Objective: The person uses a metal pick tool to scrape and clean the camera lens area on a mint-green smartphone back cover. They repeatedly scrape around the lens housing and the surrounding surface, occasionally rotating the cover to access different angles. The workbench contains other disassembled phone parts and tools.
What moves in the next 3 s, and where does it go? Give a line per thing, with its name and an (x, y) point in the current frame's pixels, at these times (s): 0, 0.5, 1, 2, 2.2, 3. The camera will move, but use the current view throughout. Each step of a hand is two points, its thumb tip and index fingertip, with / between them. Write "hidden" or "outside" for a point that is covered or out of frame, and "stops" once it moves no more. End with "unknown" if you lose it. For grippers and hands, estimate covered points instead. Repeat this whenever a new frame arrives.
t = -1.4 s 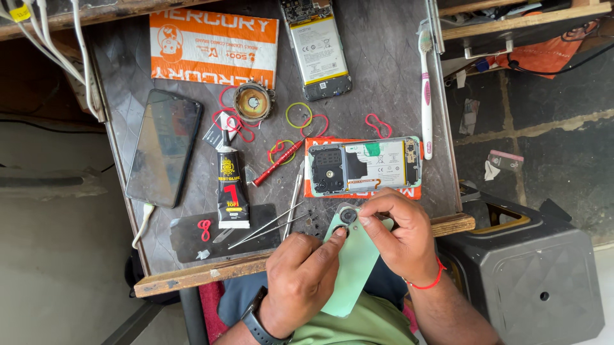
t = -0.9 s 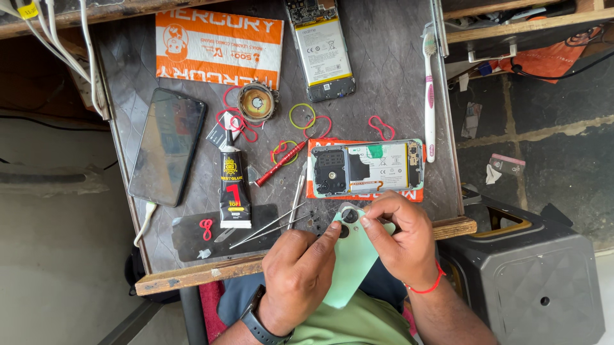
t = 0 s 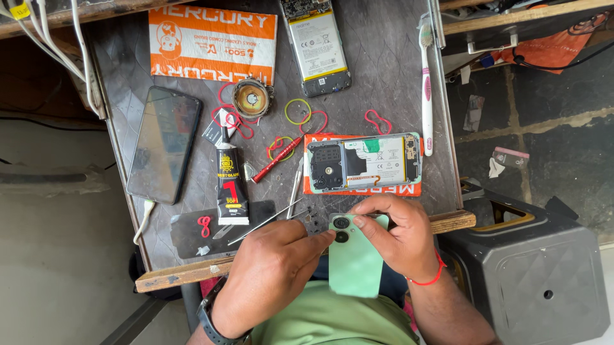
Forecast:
mint-green phone back cover: (356, 256) (352, 261) (350, 262) (363, 280) (343, 260) (279, 188)
left hand: (319, 257)/(332, 235) (323, 244)/(333, 224) (324, 244)/(334, 225) (268, 229)/(259, 214) (308, 254)/(299, 221) (263, 204)/(252, 165)
right hand: (358, 217)/(359, 212) (364, 211)/(363, 208) (362, 213)/(361, 210) (370, 228)/(370, 226) (351, 203)/(351, 202) (422, 76)/(440, 53)

